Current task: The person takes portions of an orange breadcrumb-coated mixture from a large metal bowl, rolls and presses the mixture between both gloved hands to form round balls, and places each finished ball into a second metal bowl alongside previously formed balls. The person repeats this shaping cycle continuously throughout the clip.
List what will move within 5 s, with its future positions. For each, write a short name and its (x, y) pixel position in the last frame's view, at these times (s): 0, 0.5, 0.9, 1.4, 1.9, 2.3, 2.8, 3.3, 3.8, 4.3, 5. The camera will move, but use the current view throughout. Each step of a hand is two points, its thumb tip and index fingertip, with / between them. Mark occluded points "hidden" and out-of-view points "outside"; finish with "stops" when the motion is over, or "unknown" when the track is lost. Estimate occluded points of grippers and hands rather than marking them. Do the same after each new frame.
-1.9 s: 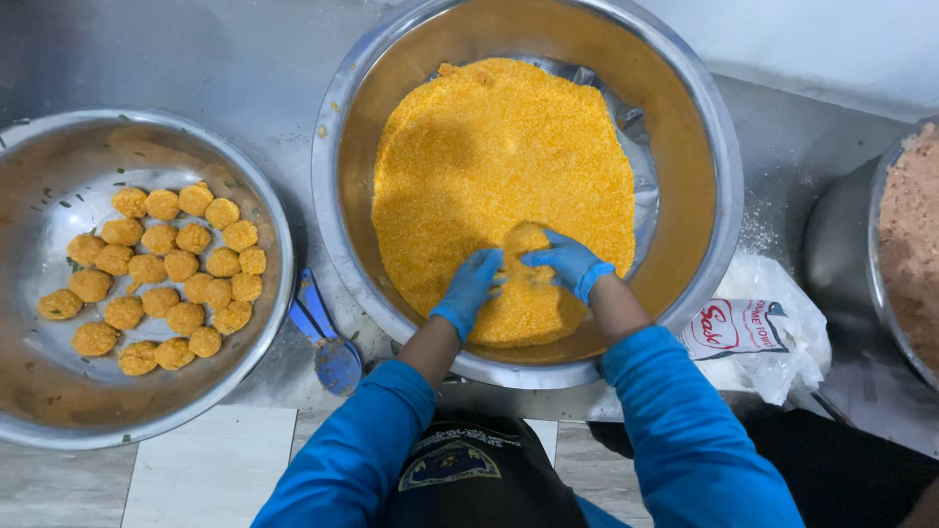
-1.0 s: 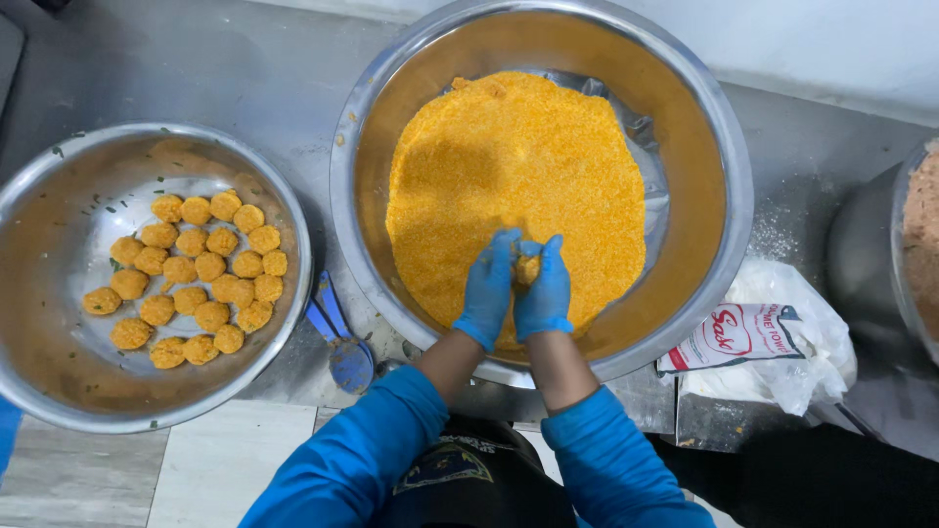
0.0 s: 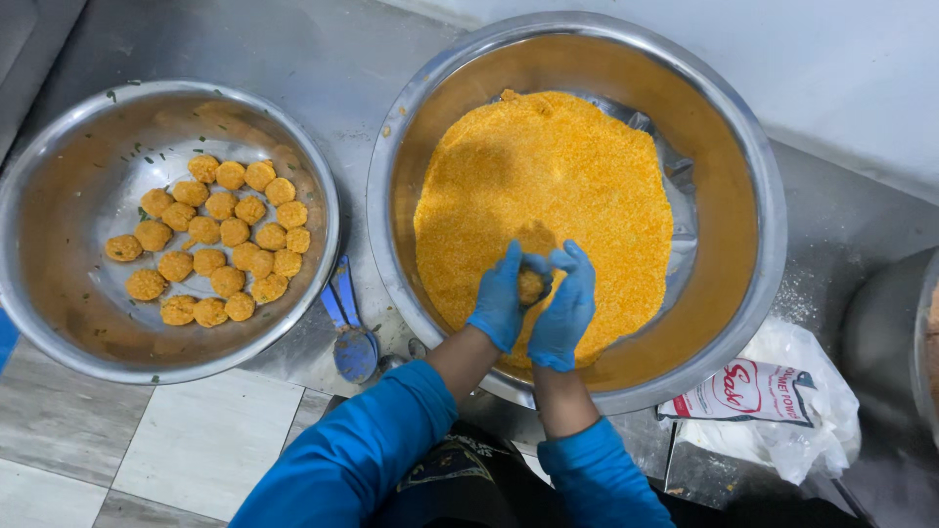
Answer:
breadcrumb-coated ball: (530, 285) (527, 293) (558, 290) (558, 303) (539, 293) (533, 292) (538, 291) (552, 294) (557, 308) (545, 302) (342, 268)
left hand: (516, 244)/(539, 260) (516, 251)/(546, 257) (546, 271)/(550, 243) (555, 271)/(570, 276) (537, 252)/(554, 264) (513, 250)/(541, 255) (509, 243)/(539, 242) (531, 267)/(550, 246) (545, 274)/(567, 273) (534, 257)/(555, 279) (346, 238)/(368, 249)
right hand: (577, 275)/(554, 264) (553, 272)/(537, 281) (590, 271)/(554, 260) (598, 284)/(561, 265) (596, 283)/(574, 261) (567, 273)/(549, 263) (574, 259)/(542, 270) (605, 272)/(566, 268) (601, 280)/(559, 271) (591, 305)/(568, 285) (558, 301)/(549, 297)

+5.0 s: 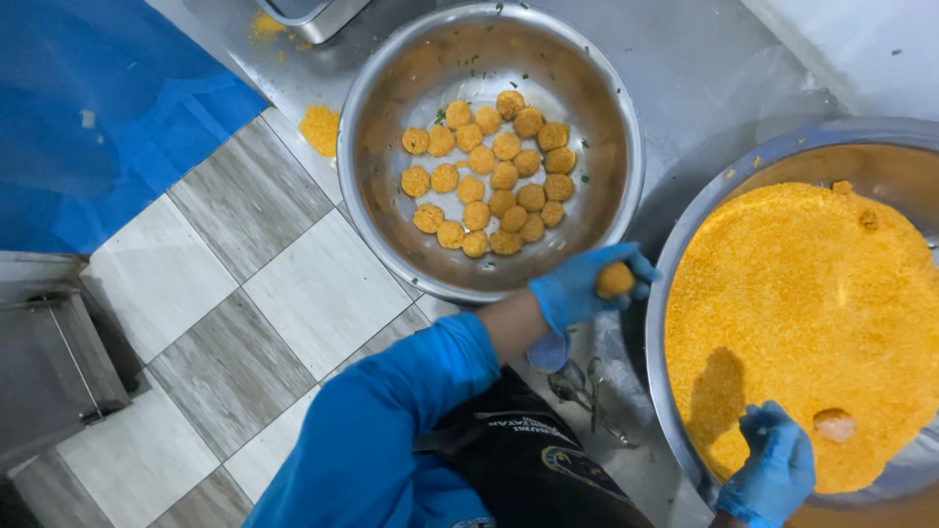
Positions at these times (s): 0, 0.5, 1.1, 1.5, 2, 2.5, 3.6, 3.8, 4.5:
breadcrumb-coated ball: (615, 280) (533, 242) (455, 206) stops
breadcrumb-coated ball: (833, 425) (833, 425) (833, 425) (833, 425) (854, 428) (794, 428) (771, 413) (749, 400) (791, 417)
left hand: (623, 249)/(637, 272) (471, 206)/(473, 202) (628, 261)/(628, 249) (699, 370)/(703, 333) (712, 384)/(712, 361) (713, 382)/(713, 361) (754, 361)/(776, 390) (745, 352)/(750, 381) (769, 364)/(794, 388)
right hand: (784, 428)/(768, 414) (696, 396)/(706, 393) (665, 377)/(715, 366) (694, 361)/(737, 365) (869, 404)/(870, 411) (754, 440)/(772, 432) (799, 419)/(824, 407) (822, 438)/(807, 412) (832, 429)/(839, 412)

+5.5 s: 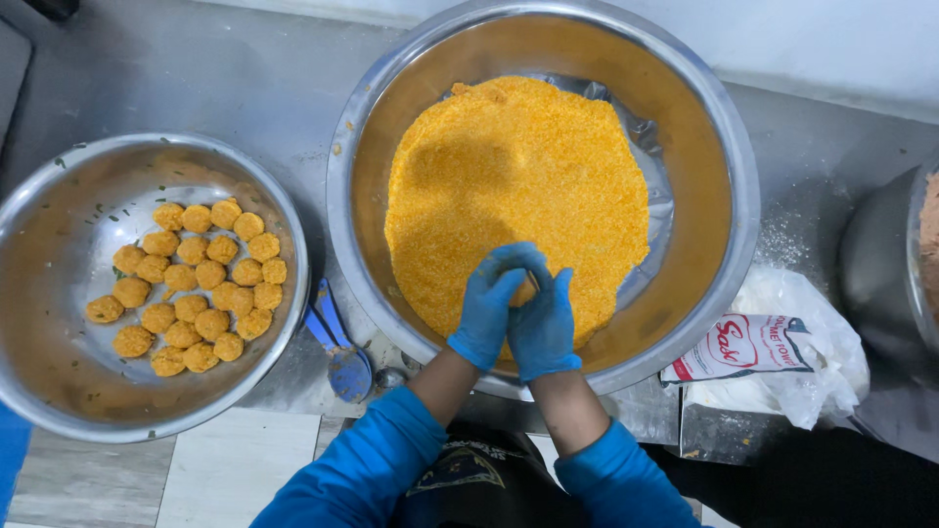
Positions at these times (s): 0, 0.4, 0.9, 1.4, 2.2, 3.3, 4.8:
breadcrumb-coated ball: (521, 290) (509, 297) (532, 293) (527, 300) (521, 301) (524, 309) (516, 312)
left hand: (513, 266)/(524, 250) (475, 253)/(510, 259) (506, 276)/(524, 250) (513, 263)/(538, 281) (517, 265)/(527, 267) (486, 266)/(526, 262) (496, 264)/(538, 260)
right hand: (566, 274)/(524, 256) (513, 285)/(506, 288) (558, 264)/(528, 257) (574, 274)/(532, 257) (589, 283)/(551, 263) (548, 288)/(533, 279) (536, 286)/(521, 294)

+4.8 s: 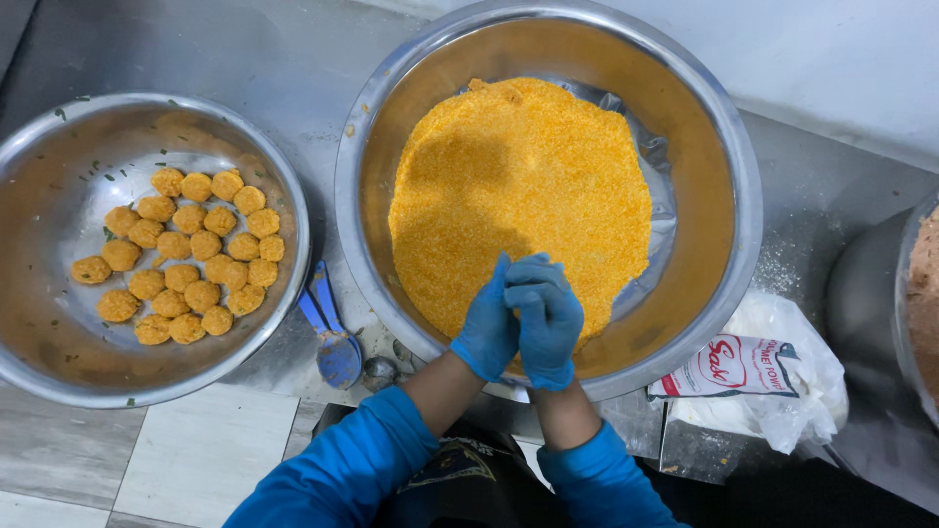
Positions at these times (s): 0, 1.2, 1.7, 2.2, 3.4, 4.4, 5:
breadcrumb-coated ball: (516, 311) (526, 301) (484, 303) (508, 309) (111, 247) (160, 243) (160, 243)
breadcrumb-coated ball: hidden (589, 259) (589, 259) (589, 259) (589, 259) (588, 250) (557, 296)
left hand: (500, 261)/(543, 261) (509, 262)/(520, 240) (487, 265)/(500, 273) (477, 274)/(499, 263) (104, 219)/(108, 232) (508, 281)/(508, 262) (504, 292)/(500, 281)
right hand: (540, 285)/(524, 293) (551, 274)/(542, 258) (586, 284)/(572, 262) (548, 274)/(520, 268) (511, 346)/(517, 326) (568, 245)/(572, 240) (528, 323)/(549, 289)

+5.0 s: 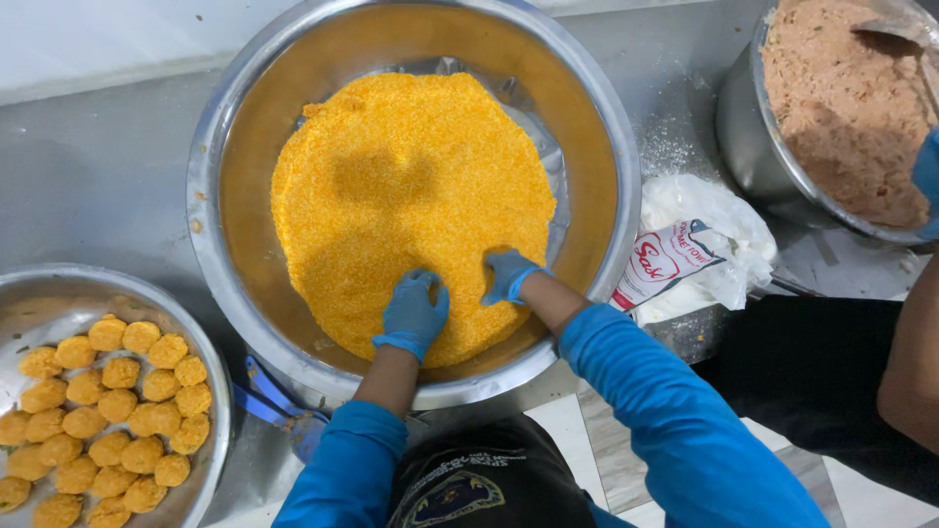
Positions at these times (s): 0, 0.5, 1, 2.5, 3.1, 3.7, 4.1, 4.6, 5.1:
breadcrumb-coated ball: (494, 267) (506, 204) (456, 237) (457, 285) (446, 282) (466, 294) (460, 286) (459, 286) (446, 290)
left hand: (444, 290)/(436, 281) (445, 279)/(440, 267) (444, 265)/(451, 264) (437, 253)/(454, 264) (416, 257)/(442, 253) (409, 268)/(452, 242) (480, 275)/(465, 251) (448, 262)/(444, 242) (417, 259)/(448, 258)
right hand: (482, 304)/(486, 263) (493, 241)/(493, 184) (463, 258)/(455, 232) (495, 245)/(457, 244) (473, 262)/(447, 264) (468, 257)/(462, 288) (503, 251)/(459, 251) (497, 254)/(466, 243) (482, 266)/(466, 246)

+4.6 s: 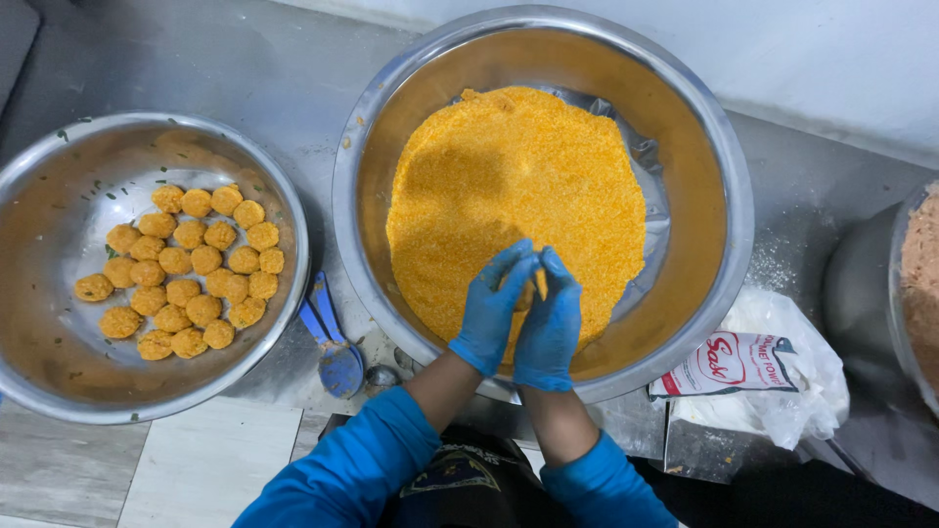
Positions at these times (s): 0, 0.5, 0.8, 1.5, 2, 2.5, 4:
breadcrumb-coated ball: (527, 293) (510, 293) (527, 299) (514, 301) stops
left hand: (524, 270)/(526, 252) (497, 255)/(523, 268) (498, 268)/(511, 249) (496, 255)/(529, 263) (491, 256)/(526, 258) (492, 256)/(524, 258) (513, 281)/(527, 271)
right hand: (575, 281)/(551, 259) (558, 285)/(549, 262) (567, 265)/(536, 263) (521, 293)/(514, 300) (533, 298)/(511, 298) (520, 297)/(507, 295) (555, 286)/(514, 278)

